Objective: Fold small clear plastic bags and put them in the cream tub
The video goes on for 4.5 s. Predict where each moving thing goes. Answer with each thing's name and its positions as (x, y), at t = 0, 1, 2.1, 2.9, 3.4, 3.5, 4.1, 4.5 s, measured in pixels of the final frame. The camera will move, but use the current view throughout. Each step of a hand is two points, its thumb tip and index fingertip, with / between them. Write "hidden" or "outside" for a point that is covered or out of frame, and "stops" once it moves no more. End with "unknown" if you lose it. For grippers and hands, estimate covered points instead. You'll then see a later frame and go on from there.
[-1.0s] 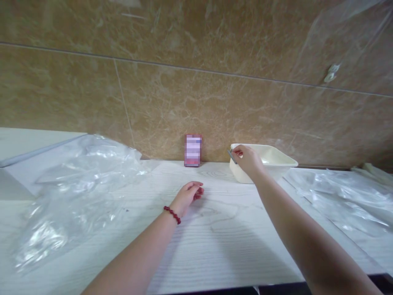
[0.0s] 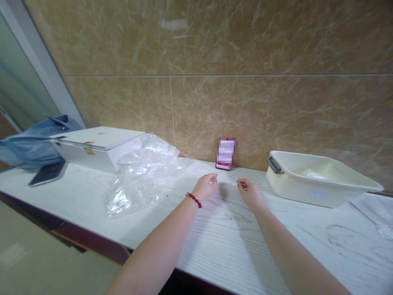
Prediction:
small clear plastic bag: hidden (185, 167) (219, 184) (223, 188) (226, 190) (226, 190) (231, 196) (241, 175)
left hand: (217, 180)/(218, 175) (181, 170)/(182, 171) (223, 174)/(217, 179) (210, 165)/(208, 166) (222, 176)/(217, 168) (220, 178)/(216, 170) (220, 177)/(219, 176) (226, 157)/(226, 155)
right hand: (239, 183)/(237, 184) (239, 184)/(237, 184) (229, 187)/(225, 186) (248, 175)/(242, 178) (239, 182)/(236, 182) (243, 183)/(238, 181) (244, 175)/(242, 176) (259, 156)/(257, 157)

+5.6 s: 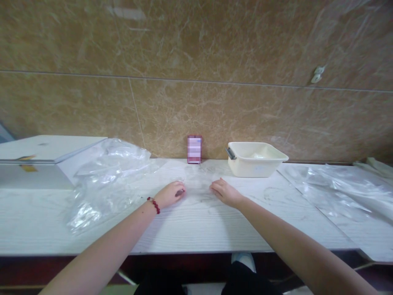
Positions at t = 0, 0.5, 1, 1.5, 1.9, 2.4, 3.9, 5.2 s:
small clear plastic bag: (198, 182) (200, 186) (195, 184) (195, 184) (195, 184) (195, 184) (191, 183) (196, 192)
left hand: (185, 194)/(188, 193) (192, 207)/(198, 204) (195, 210)/(202, 201) (227, 236)/(223, 208) (226, 239)/(224, 209) (219, 208)/(217, 192) (178, 184)/(176, 178) (184, 192)/(184, 188)
right hand: (213, 191)/(210, 192) (217, 202)/(209, 199) (225, 202)/(214, 195) (201, 194)/(192, 188) (199, 187)/(192, 177) (202, 166)/(199, 161) (188, 195)/(186, 191) (199, 189)/(194, 189)

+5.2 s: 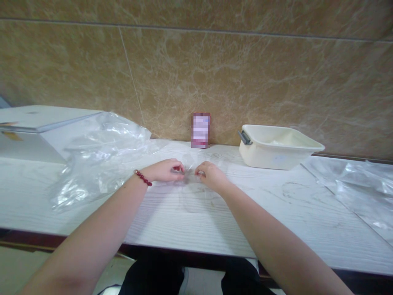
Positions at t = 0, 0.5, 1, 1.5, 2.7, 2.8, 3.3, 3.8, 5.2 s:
small clear plastic bag: (198, 179) (200, 180) (201, 180) (201, 181) (203, 182) (203, 182) (206, 182) (205, 182) (212, 171)
left hand: (183, 178)/(184, 173) (186, 189)/(190, 172) stops
right hand: (201, 176)/(195, 176) (204, 176)/(197, 177) (206, 176)/(198, 177) (206, 171)/(199, 170) (205, 178)/(204, 173) (205, 178)/(203, 173) (233, 159)/(233, 158) (230, 160)/(229, 161) (220, 163)/(222, 148)

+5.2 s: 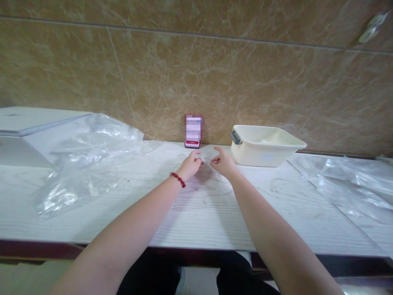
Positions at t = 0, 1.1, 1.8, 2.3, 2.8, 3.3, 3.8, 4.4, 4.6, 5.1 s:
small clear plastic bag: (204, 170) (206, 172) (205, 173) (206, 174) (206, 174) (204, 175) (204, 175) (203, 177) stops
left hand: (200, 159)/(201, 153) (201, 165)/(203, 163) (202, 164)/(205, 164) (201, 165)/(202, 162) (200, 165)/(202, 163) (196, 164)/(197, 163) (196, 164)/(197, 163) (205, 180)/(207, 172) (194, 161)/(197, 158) (180, 172)/(179, 173)
right hand: (212, 163)/(214, 148) (216, 168)/(213, 166) (215, 169)/(211, 167) (216, 168)/(211, 163) (215, 169)/(211, 165) (215, 173)/(210, 166) (213, 170)/(210, 165) (215, 172)/(210, 165) stops

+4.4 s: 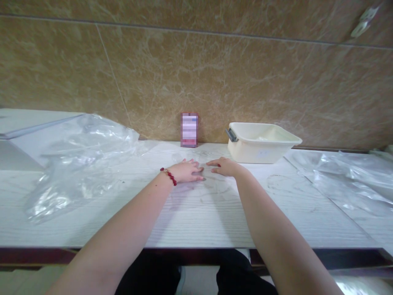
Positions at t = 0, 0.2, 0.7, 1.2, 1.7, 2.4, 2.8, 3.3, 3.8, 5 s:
small clear plastic bag: (200, 176) (197, 177) (197, 177) (194, 177) (191, 179) (190, 179) (188, 180) (196, 187) (197, 192) (194, 174)
left hand: (202, 178)/(203, 170) (190, 160)/(194, 156) (176, 171)/(175, 172) (168, 169)/(167, 171) (168, 170)/(168, 172) (173, 170)/(171, 172) (169, 200)/(190, 175) (186, 193)/(198, 190) (186, 191)/(198, 190) (182, 166)/(181, 167)
right hand: (212, 171)/(207, 164) (211, 171)/(207, 164) (212, 172)/(207, 164) (207, 175)/(204, 171) (210, 203)/(212, 202) (211, 198)/(210, 199) (216, 193)/(209, 191) (220, 213)/(213, 197) (221, 207)/(209, 194) (209, 165)/(213, 172)

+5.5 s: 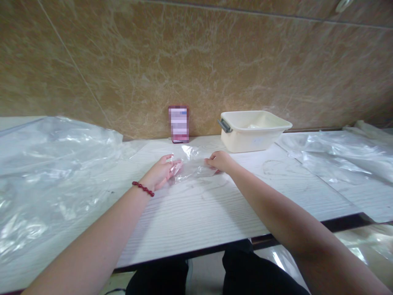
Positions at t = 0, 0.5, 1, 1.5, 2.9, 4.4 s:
small clear plastic bag: (192, 166) (188, 170) (188, 168) (193, 168) (200, 168) (201, 169)
left hand: (179, 163)/(175, 155) (164, 161)/(161, 154) (169, 158)/(167, 153) (179, 165)/(178, 158) (193, 181)/(199, 170) unknown
right hand: (205, 161)/(210, 165) (206, 161)/(209, 163) (205, 161)/(209, 163) (205, 162)/(209, 163) (216, 147)/(213, 150) (224, 163)/(215, 162)

